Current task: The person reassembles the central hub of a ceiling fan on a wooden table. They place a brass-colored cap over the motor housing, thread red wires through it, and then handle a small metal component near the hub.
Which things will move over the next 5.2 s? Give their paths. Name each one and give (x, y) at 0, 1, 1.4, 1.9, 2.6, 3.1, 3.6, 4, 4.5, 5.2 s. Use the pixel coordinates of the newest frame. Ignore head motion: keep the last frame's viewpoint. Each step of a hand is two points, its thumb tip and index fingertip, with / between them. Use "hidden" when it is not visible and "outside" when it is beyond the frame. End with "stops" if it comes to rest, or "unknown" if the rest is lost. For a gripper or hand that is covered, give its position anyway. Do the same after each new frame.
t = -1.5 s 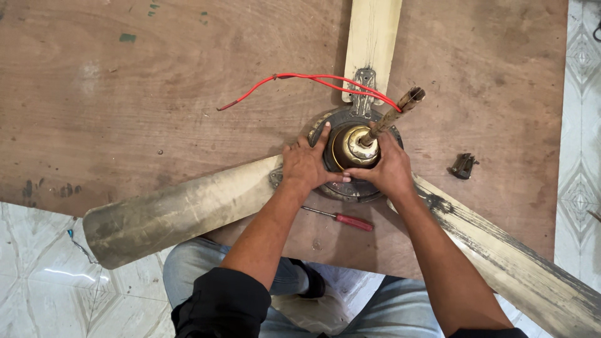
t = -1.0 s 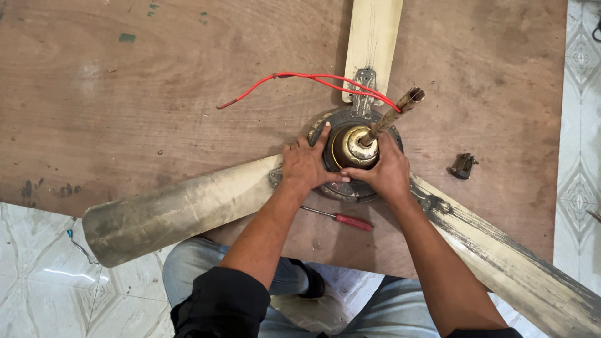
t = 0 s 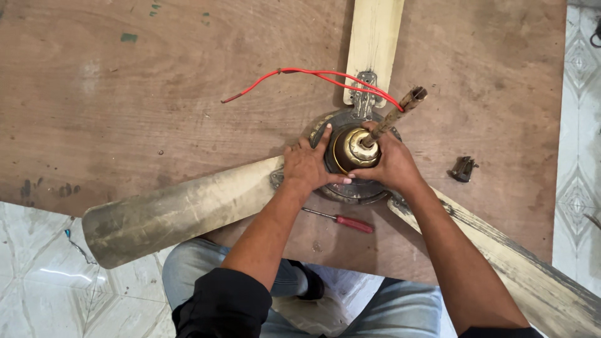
right hand: (353, 175)/(366, 123) (345, 173)/(373, 126) (342, 173)/(374, 128) (350, 175)/(370, 125) (342, 173)/(374, 127) (341, 171)/(377, 129) (354, 181)/(365, 120) (349, 174)/(365, 125) (347, 173)/(365, 126) (344, 170)/(371, 127)

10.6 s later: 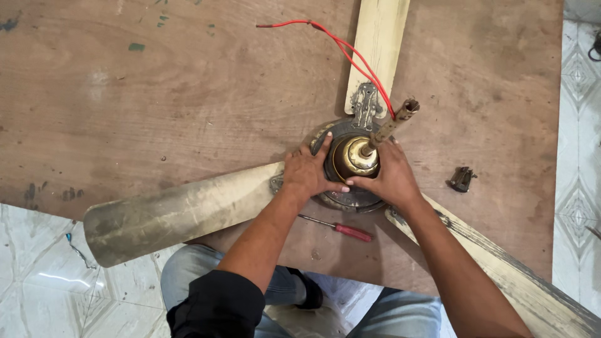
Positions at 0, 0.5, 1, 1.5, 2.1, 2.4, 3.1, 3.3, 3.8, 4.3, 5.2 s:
right hand: (350, 183)/(370, 141) (354, 188)/(358, 135) (351, 188)/(363, 137) (344, 183)/(369, 137) (340, 181)/(372, 138) (339, 178)/(374, 141) (336, 175)/(377, 144) (336, 174)/(377, 145) (345, 184)/(381, 140) (348, 184)/(368, 137) (342, 178)/(372, 142)

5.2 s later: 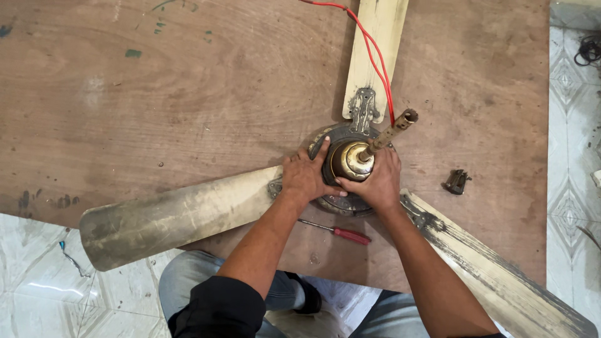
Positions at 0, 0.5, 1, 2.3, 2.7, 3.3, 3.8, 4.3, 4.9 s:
right hand: (339, 181)/(368, 144) (338, 178)/(371, 152) (352, 193)/(366, 130) (340, 186)/(365, 145) (339, 185)/(367, 143) (354, 189)/(356, 132) (346, 183)/(353, 139) (344, 180)/(356, 139) (340, 175)/(363, 137)

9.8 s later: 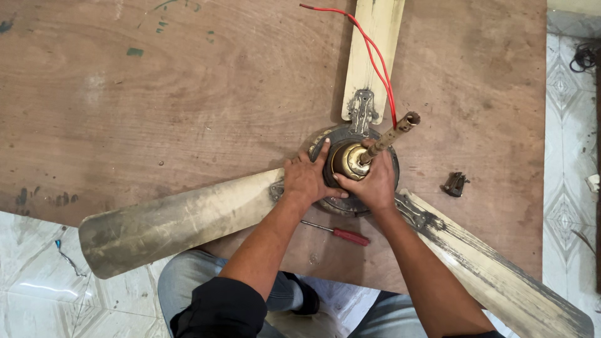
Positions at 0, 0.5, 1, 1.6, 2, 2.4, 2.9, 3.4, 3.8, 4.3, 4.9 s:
right hand: (338, 176)/(366, 143) (335, 172)/(368, 144) (334, 168)/(372, 145) (343, 184)/(358, 141) (339, 176)/(361, 141) (339, 172)/(364, 141) (337, 171)/(366, 143) (336, 166)/(369, 144) (344, 189)/(370, 131) (341, 184)/(364, 141) (339, 179)/(373, 142)

